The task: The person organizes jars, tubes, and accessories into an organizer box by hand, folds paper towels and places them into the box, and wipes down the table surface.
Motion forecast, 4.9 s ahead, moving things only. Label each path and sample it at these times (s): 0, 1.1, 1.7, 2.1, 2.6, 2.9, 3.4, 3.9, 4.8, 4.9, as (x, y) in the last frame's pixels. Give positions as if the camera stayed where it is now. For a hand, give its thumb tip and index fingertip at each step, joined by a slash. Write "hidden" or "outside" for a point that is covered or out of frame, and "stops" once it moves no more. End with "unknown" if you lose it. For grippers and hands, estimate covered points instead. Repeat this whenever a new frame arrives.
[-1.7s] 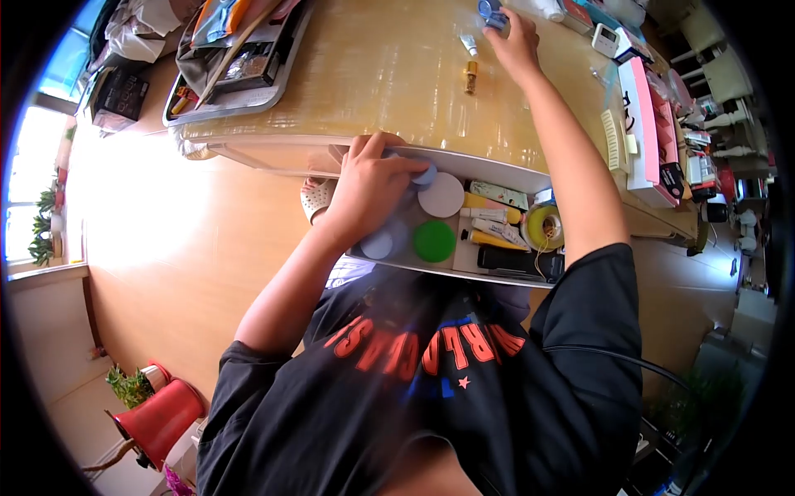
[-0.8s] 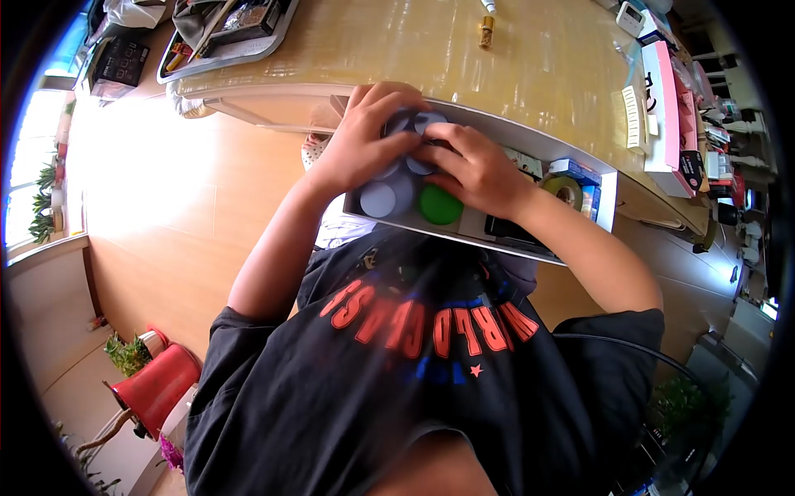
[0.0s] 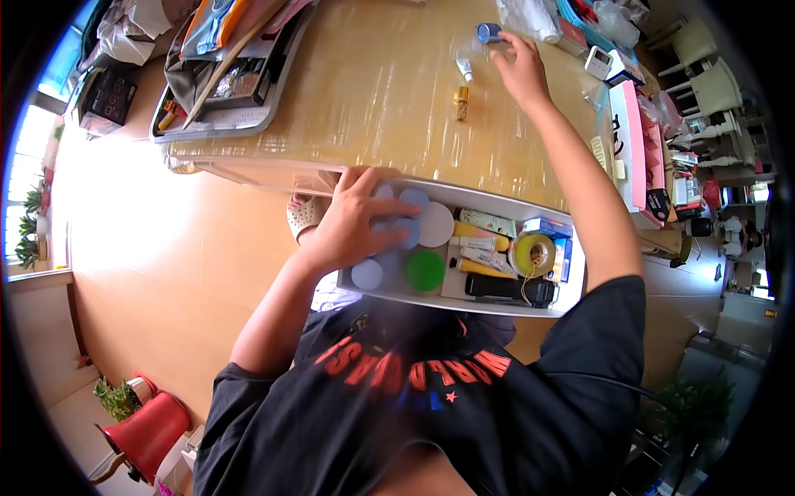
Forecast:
small blue-lidded jar: (488, 33) (435, 211) (399, 273) (399, 263) stops
small gold bottle: (462, 103) (462, 103) (462, 103) (458, 138) (470, 265) (453, 276) (449, 274) stops
small white and green tube: (465, 68) (465, 68) (465, 68) (465, 68) (465, 68) (465, 68) (465, 68) (448, 107) (500, 249) (500, 249)
left hand: (397, 235)/(414, 211) (399, 235)/(416, 211) (400, 233)/(414, 213) (399, 273)/(416, 217) (411, 241)/(415, 212) (410, 238)/(414, 210) (408, 236)/(417, 199) (408, 231)/(406, 187) (449, 110)/(456, 78) (456, 60)/(460, 42)
right hand: (490, 51)/(499, 34) (442, 228)/(429, 195) (415, 277)/(414, 251) (450, 156)/(456, 133) (471, 275)/(475, 251) (455, 289)/(458, 266) (455, 279)/(457, 259) (466, 112)/(457, 97) (529, 135)/(526, 128) (519, 96)/(518, 83)

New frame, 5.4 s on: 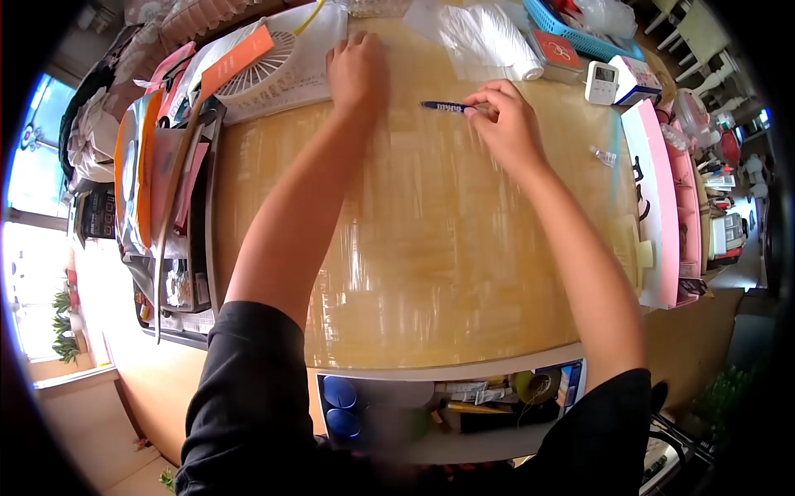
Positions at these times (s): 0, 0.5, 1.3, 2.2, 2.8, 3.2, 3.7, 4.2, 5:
blue pen: (450, 108) (473, 86) (502, 170) hidden hidden hidden hidden hidden hidden
small clear plastic packet: (395, 53) (424, 50) hidden (492, 428) hidden hidden hidden (464, 387) (464, 387)
roll of white sheets: (494, 41) (494, 41) (511, 90) (514, 217) stops
cream hair claw clip: (631, 252) (631, 252) (631, 252) (622, 239) (627, 375) (553, 444) (534, 430) (534, 435) (528, 422)
left hand: (381, 50)/(378, 39) (412, 57)/(405, 48) (456, 415)/(483, 398) (465, 445)/(477, 430) (493, 448)/(512, 440) (540, 396)/(548, 378) (511, 429)/(526, 407) (508, 445)/(513, 436) (517, 427)/(517, 418)
right hand: (470, 111)/(469, 102) (499, 89)/(500, 78) (554, 126)/(555, 109) (619, 211)/(623, 205) (635, 360)/(643, 312) (538, 466)/(547, 448) (538, 461)/(537, 431) (560, 436)/(550, 428) (560, 424)/(555, 410)

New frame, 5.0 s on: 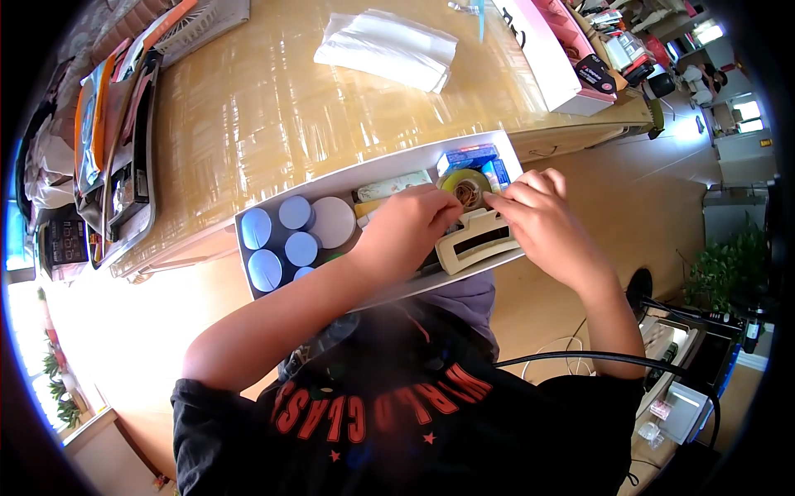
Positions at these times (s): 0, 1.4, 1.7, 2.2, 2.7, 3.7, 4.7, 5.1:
light blue tail comb: (481, 20) (504, 18) (442, 99) (446, 278) (448, 273) (476, 246) (371, 309) (371, 309)
small crumpled white tube: (463, 7) (463, 7) (463, 7) hidden hidden (466, 11) (390, 243) (382, 267)
left hand: (457, 226)/(454, 220) (433, 266)/(433, 234) (389, 231)/(333, 150) (381, 294)/(384, 281) (389, 309)/(388, 292) (405, 317)/(425, 270) (274, 296)/(273, 278) (267, 290)/(235, 260)
right hand: (511, 220)/(493, 198) (514, 52)/(522, 59) (596, 100)/(580, 98) (544, 248)/(536, 242) (546, 259)/(528, 251) (472, 21)/(463, 3) (398, 239)/(376, 230) (384, 256)/(379, 246)

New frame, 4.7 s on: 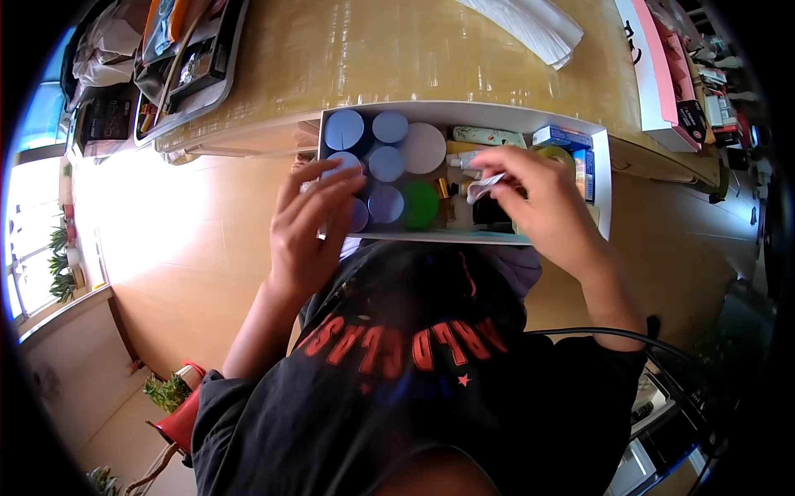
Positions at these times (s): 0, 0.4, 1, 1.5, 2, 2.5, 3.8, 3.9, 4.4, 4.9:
small blue-lidded jar: (386, 164) (386, 164) (386, 164) (411, 195) (624, 87) (658, 109) hidden hidden hidden hidden
small blue-lidded jar: (385, 203) (385, 203) (385, 203) (402, 249) (592, 98) (639, 94) hidden hidden hidden hidden
small gold bottle: (445, 196) (445, 196) (445, 196) (468, 234) (596, 161) hidden hidden hidden hidden hidden
small clear plastic packet: (478, 162) (478, 162) (478, 162) (518, 203) (624, 199) (620, 199) hidden hidden hidden hidden
roll of white sheets: (528, 25) (528, 25) (528, 25) (528, 25) (528, 25) (528, 25) (459, 159) (468, 171) (499, 261) (449, 312)
cream hair claw clip: (559, 216) (559, 216) (559, 216) (587, 280) (606, 303) (600, 275) (629, 100) (629, 100) (629, 100) hidden
small crumpled white tube: (484, 186) (458, 209) (458, 201) (488, 247) (601, 187) hidden hidden hidden hidden hidden
white organizer box: (462, 174) (462, 174) (465, 175) (493, 218) (597, 172) (604, 183) (625, 72) stops
left hand: (348, 201)/(356, 181) (335, 194)/(310, 155) (333, 211)/(332, 162) (339, 274)/(326, 186) outside (596, 15)/(581, 13) (456, 180)/(471, 152) (476, 222)/(472, 173) (427, 277)/(445, 227) (399, 329)/(395, 272)
right hand: (495, 185)/(479, 168) (466, 198)/(463, 187) (606, 195)/(595, 179) (627, 284)/(610, 266) (650, 335)/(642, 302) (613, 326)/(604, 289) (559, 203)/(525, 147) (538, 233)/(536, 159) (613, 306)/(630, 291) (553, 376)/(564, 374)

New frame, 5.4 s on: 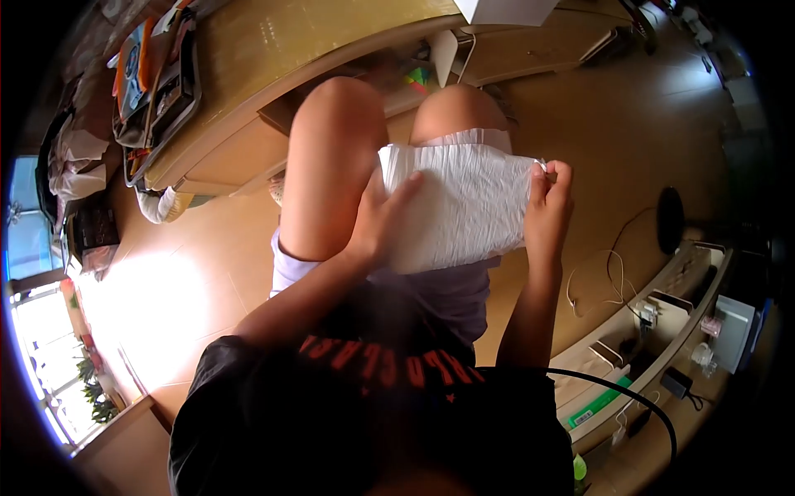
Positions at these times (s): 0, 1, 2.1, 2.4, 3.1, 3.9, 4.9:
roll of white sheets: (453, 205) (384, 162) (334, 141) (364, 153) (358, 153) (343, 150) (329, 114)
white organizer box: (507, 10) (507, 10) (507, 10) (507, 10) (507, 10) (507, 10) outside
left hand: (416, 177)/(410, 171) (314, 174)/(289, 150) (261, 180)/(257, 154) (298, 184)/(288, 178) (270, 184)/(238, 153) (275, 172)/(266, 157) (317, 119)/(308, 97)
right hand: (540, 166)/(546, 168) (547, 152)/(550, 150) (444, 113)/(452, 100) (481, 128)/(490, 101) (483, 112)/(490, 108) (445, 112)/(451, 85) (464, 0)/outside

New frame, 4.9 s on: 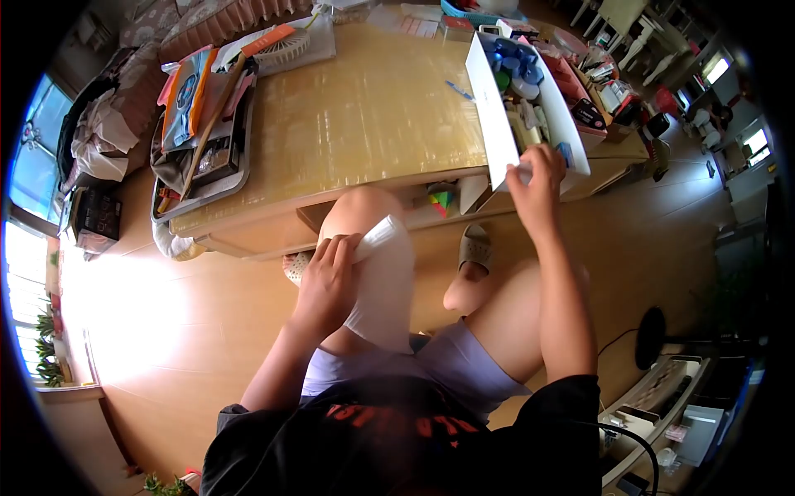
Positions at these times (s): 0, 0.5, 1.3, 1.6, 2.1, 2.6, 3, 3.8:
roll of white sheets: (379, 275) (424, 241) (370, 149) (376, 144) (374, 164) (378, 170) (394, 176) (389, 177)
white organizer box: (525, 109) (497, 127) stops
left hand: (361, 261)/(358, 238) (404, 245)/(423, 213) (346, 129)/(348, 118) (347, 125)/(351, 118) (358, 148)/(361, 137) (361, 152)/(378, 129) (373, 153)/(392, 140) (380, 155)/(388, 139)
right hand: (511, 167)/(524, 165) (469, 222)/(487, 176) (406, 150)/(420, 151) (406, 134)/(408, 120) (413, 152)/(410, 129) (430, 160)/(420, 135) (438, 164)/(426, 144) (426, 161)/(420, 149)

